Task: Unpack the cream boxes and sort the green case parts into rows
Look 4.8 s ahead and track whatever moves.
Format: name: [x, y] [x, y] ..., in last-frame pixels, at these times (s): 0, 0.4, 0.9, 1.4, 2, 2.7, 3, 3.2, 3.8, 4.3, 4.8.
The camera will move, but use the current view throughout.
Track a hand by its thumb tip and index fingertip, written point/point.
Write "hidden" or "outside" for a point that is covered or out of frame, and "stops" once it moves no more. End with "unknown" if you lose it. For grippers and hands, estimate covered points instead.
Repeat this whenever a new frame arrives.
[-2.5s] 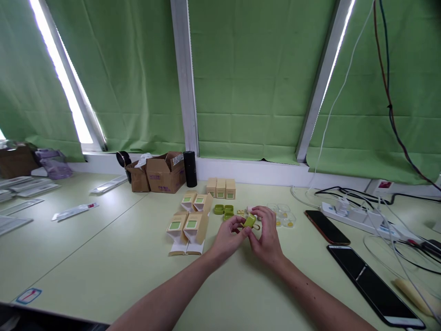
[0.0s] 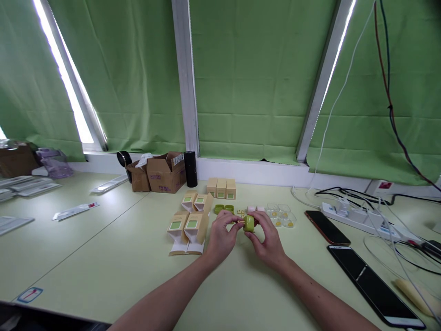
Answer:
left hand: [241, 221]/[244, 222] [241, 222]/[244, 223] [241, 223]/[243, 222] [243, 226]/[243, 213] [244, 230]/[245, 212] [242, 231]/[250, 218] [242, 231]/[251, 219] [243, 231]/[251, 219] [243, 231]/[251, 218] stops
right hand: [249, 230]/[247, 216] [249, 231]/[247, 216] [249, 231]/[246, 215] [250, 225]/[251, 207] [253, 229]/[249, 213] [255, 227]/[246, 224] [255, 226]/[247, 225] [255, 226]/[248, 226] stops

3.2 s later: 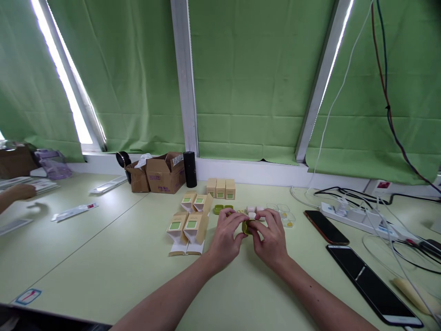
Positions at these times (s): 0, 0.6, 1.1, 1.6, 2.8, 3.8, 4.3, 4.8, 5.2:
green plastic case shell: [247, 226] [247, 226] [246, 225] [246, 225] [246, 223] [228, 207] stops
left hand: [242, 232]/[250, 219] [242, 231]/[250, 218] [242, 231]/[250, 217] [241, 229]/[248, 216] [239, 228]/[246, 215] [229, 214]/[223, 202] [227, 212]/[223, 203] [226, 205]/[223, 209] [222, 205]/[224, 211]
right hand: [254, 226]/[248, 226] [255, 225]/[249, 228] [254, 225]/[248, 228] [253, 225]/[249, 229] [253, 225]/[249, 228] [250, 218]/[246, 222] [242, 215]/[239, 219] [246, 219]/[242, 221] [244, 235]/[241, 237]

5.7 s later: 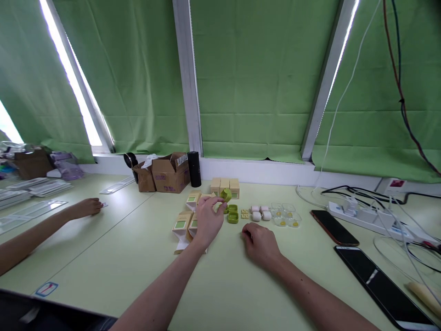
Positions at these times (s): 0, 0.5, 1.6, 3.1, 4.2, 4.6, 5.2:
green plastic case shell: [226, 195] [222, 216] stops
cream box with green label: [235, 189] [235, 189] [235, 189] [235, 189] [246, 226] [247, 231] [245, 231]
left hand: [225, 203]/[225, 202] [211, 220]/[217, 223] [215, 221]/[219, 222] [231, 196]/[235, 186] [240, 226]/[241, 220] [239, 236]/[241, 221] [232, 235]/[237, 220]
right hand: [247, 235]/[245, 237] [245, 236]/[240, 233] [240, 237]/[236, 227] [243, 238]/[239, 235] [262, 216]/[256, 207] [259, 235]/[254, 214] [260, 229]/[255, 214]

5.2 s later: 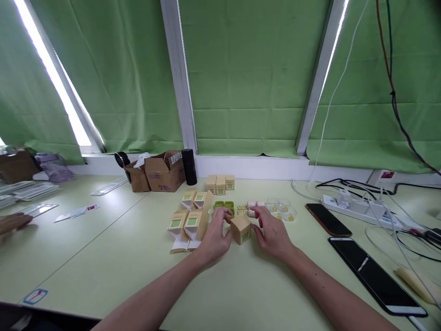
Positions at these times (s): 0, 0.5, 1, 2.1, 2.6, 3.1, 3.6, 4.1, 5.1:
left hand: [228, 233]/[232, 217] [225, 233]/[231, 216] [236, 236]/[235, 214] [237, 230]/[241, 221] [236, 229]/[244, 222] [238, 231]/[241, 220] [236, 233]/[237, 216] [235, 232]/[239, 210] [232, 231]/[234, 207]
right hand: [256, 225]/[251, 210] [260, 221]/[252, 212] [260, 221]/[253, 212] [249, 231]/[246, 215] [250, 235]/[244, 216] [249, 235]/[246, 217] [254, 222]/[252, 209] [268, 217]/[253, 207] [256, 230]/[243, 221]

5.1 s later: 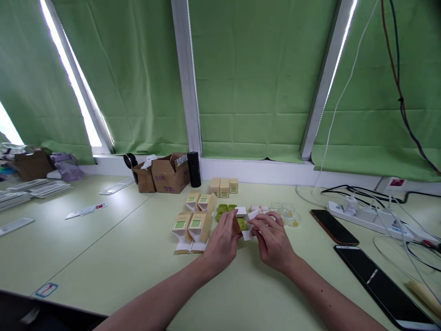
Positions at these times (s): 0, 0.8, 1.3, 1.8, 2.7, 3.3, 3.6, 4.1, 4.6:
cream box with green label: [243, 223] [245, 224] [243, 223] [243, 223] [230, 210] [232, 215] stops
green case with clear cover: [242, 223] [249, 224] [252, 222] [251, 250] [255, 234] [258, 230] [258, 231] [258, 232] [258, 237]
left hand: [236, 234]/[239, 210] [240, 233]/[247, 213] [237, 230]/[244, 211] [239, 233]/[249, 217] [228, 221]/[227, 199] [227, 213]/[225, 204] [226, 213]/[227, 205] [226, 214]/[227, 206] [226, 213]/[230, 207]
right hand: [260, 233]/[247, 224] [253, 224]/[254, 230] [260, 219]/[260, 222] [245, 233]/[250, 238] [265, 240]/[263, 243] [257, 217]/[256, 222] [257, 219]/[257, 224] [257, 221]/[257, 226] [256, 221]/[255, 223]

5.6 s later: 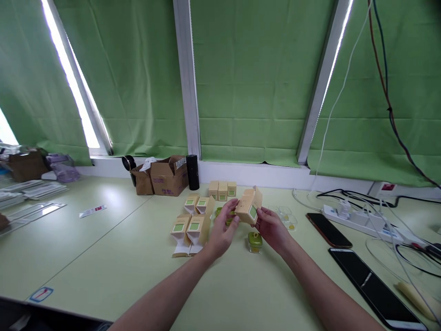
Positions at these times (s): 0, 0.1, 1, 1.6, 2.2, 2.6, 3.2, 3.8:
left hand: [239, 215]/[237, 200] [242, 220]/[238, 200] [243, 220]/[239, 203] [243, 221]/[240, 204] [244, 223]/[240, 205] [244, 226]/[240, 204] [239, 218]/[240, 208] [245, 218]/[238, 206]
right hand: [256, 209]/[250, 209] [255, 210]/[249, 210] [249, 210]/[249, 206] [250, 211]/[250, 206] [248, 213]/[250, 208] [251, 209]/[251, 207] stops

